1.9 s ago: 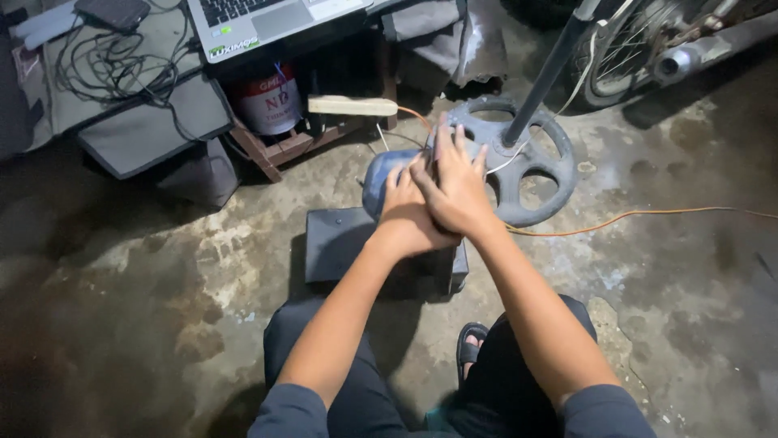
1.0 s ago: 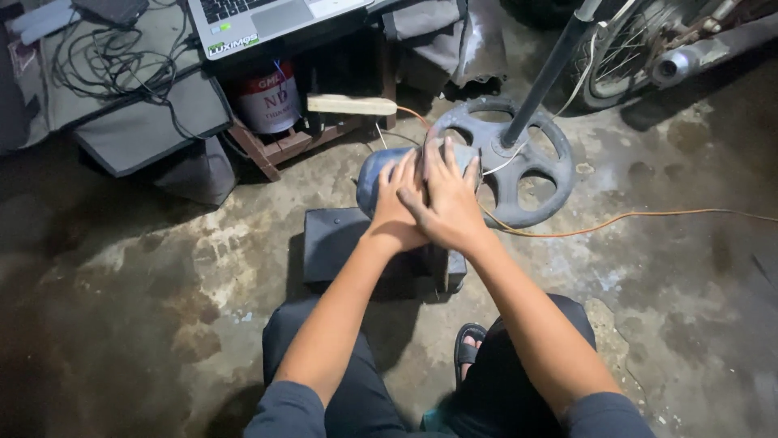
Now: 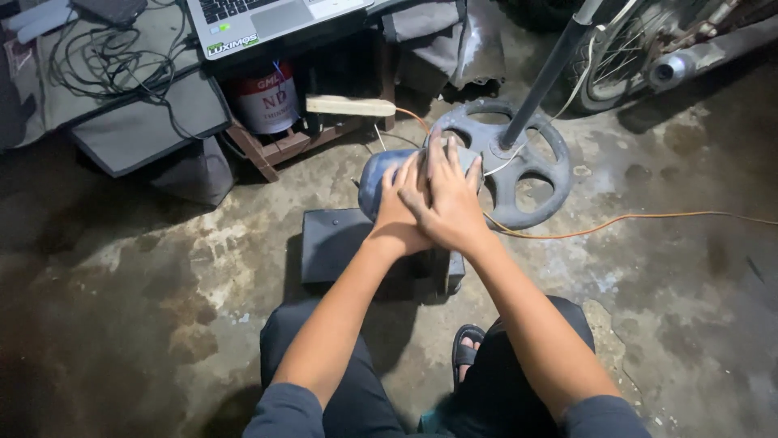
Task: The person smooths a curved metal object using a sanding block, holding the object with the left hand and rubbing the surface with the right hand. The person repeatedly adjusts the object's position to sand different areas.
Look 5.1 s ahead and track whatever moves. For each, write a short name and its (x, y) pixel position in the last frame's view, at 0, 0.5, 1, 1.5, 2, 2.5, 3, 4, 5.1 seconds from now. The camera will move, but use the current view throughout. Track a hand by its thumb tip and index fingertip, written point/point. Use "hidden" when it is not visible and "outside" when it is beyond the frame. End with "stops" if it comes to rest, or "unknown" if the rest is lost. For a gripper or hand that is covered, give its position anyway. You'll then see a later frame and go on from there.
grey sanding pad: (462, 163) (465, 163) (468, 159) (463, 163) (464, 160) (455, 165) (448, 162) stops
left hand: (445, 204)/(441, 160) (446, 198)/(442, 160) (447, 201)/(442, 161) (442, 201)/(438, 160) (442, 203)/(436, 157) (420, 230)/(418, 159) (418, 221)/(411, 157) (419, 207)/(414, 156) (417, 200)/(413, 154)
right hand: (398, 193)/(433, 134) (399, 194)/(436, 139) (402, 173)/(442, 124) (395, 197)/(430, 140) (399, 187)/(430, 136) (410, 178)/(422, 145) (406, 185)/(406, 152) (406, 178)/(405, 147) (405, 179)/(403, 147)

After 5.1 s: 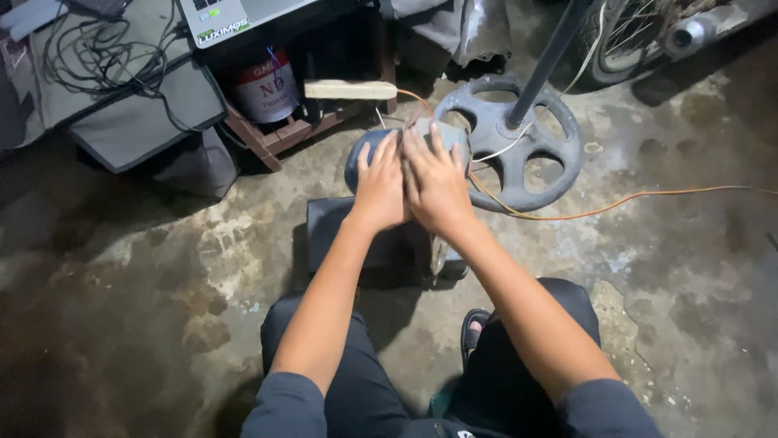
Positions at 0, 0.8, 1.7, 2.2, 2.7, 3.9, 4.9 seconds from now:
left hand: (418, 188)/(412, 140) (423, 197)/(419, 145) (422, 199)/(418, 147) (426, 204)/(421, 152) (426, 199)/(419, 149) (426, 205)/(418, 154) (422, 187)/(416, 146)
right hand: (405, 167)/(401, 134) (412, 161)/(410, 130) (415, 164)/(412, 135) (420, 157)/(418, 125) (414, 162)/(412, 132) (419, 155)/(416, 126) (414, 177)/(407, 145)

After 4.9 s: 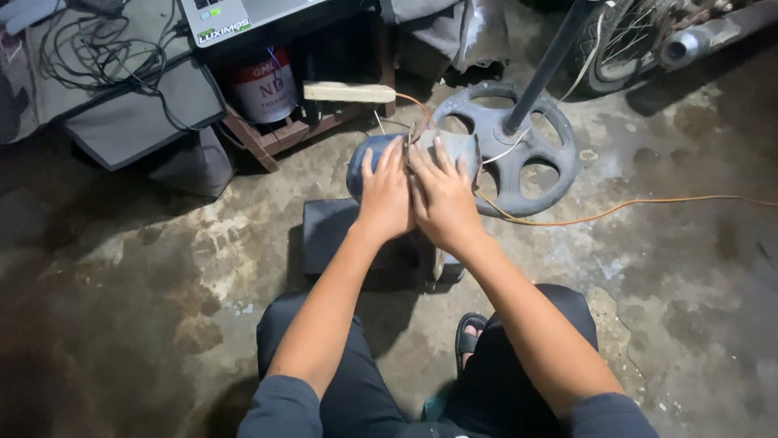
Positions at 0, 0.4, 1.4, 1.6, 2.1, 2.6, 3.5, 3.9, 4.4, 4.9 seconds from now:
left hand: (420, 191)/(414, 150) (427, 194)/(421, 154) (426, 194)/(422, 151) (431, 196)/(423, 154) (431, 197)/(423, 158) (424, 187)/(417, 150) (427, 219)/(413, 151) (409, 216)/(396, 140) (423, 209)/(414, 151) (433, 216)/(422, 155)
right hand: (412, 181)/(406, 150) (418, 167)/(412, 139) (418, 177)/(410, 153) (418, 162)/(412, 138) (417, 169)/(411, 140) (413, 178)/(406, 149) (428, 154)/(421, 134) (418, 159)/(413, 140) (414, 175)/(408, 146) (416, 161)/(411, 145)

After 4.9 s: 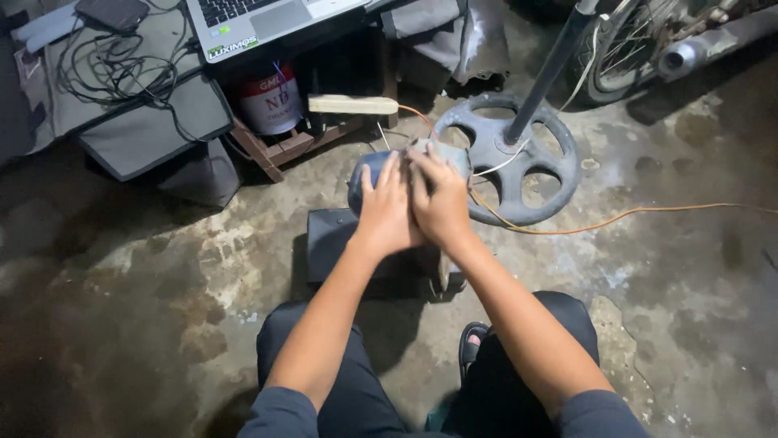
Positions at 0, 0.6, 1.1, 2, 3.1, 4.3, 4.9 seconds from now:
left hand: (429, 223)/(417, 163) (437, 218)/(422, 161) (443, 221)/(432, 161) (432, 218)/(422, 160) (444, 231)/(430, 163) (447, 233)/(416, 170) (450, 235)/(427, 162)
right hand: (411, 169)/(406, 153) (421, 159)/(415, 143) (401, 167)/(417, 140) (392, 182)/(412, 145) (394, 180)/(414, 144) (421, 153)/(421, 131) (431, 154)/(429, 145)

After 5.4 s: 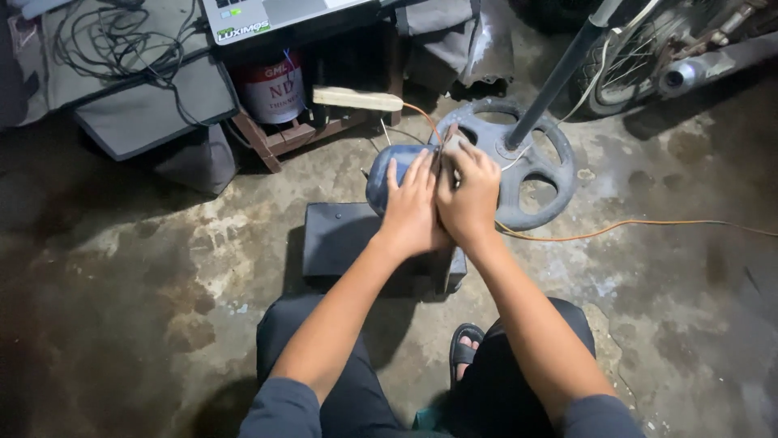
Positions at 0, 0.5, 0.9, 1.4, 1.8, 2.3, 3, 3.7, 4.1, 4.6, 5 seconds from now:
grey sanding pad: (461, 152) (464, 152) (467, 146) (465, 152) (470, 148) (470, 153) (472, 158) stops
left hand: (452, 228)/(442, 167) (451, 227)/(442, 164) (461, 244)/(446, 170) (454, 230)/(442, 163) (459, 239)/(448, 166) (458, 238)/(441, 164) (447, 222)/(443, 165) (450, 229)/(443, 163) (463, 236)/(450, 166) (464, 242)/(449, 168) (453, 223)/(446, 161)

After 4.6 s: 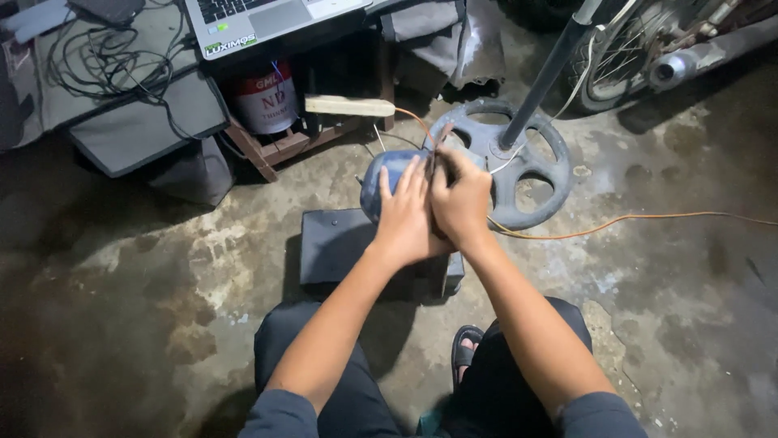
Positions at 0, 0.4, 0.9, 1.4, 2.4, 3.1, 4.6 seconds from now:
left hand: (456, 244)/(438, 172) (445, 225)/(434, 164) (458, 237)/(440, 167) (444, 222)/(432, 166) (445, 210)/(438, 164) (440, 207)/(437, 163) (437, 217)/(430, 162)
right hand: (438, 164)/(433, 148) (435, 168)/(430, 154) (439, 162)/(436, 145) (427, 173)/(423, 158) (430, 165)/(428, 149) (397, 188)/(423, 158) (392, 190)/(422, 153)

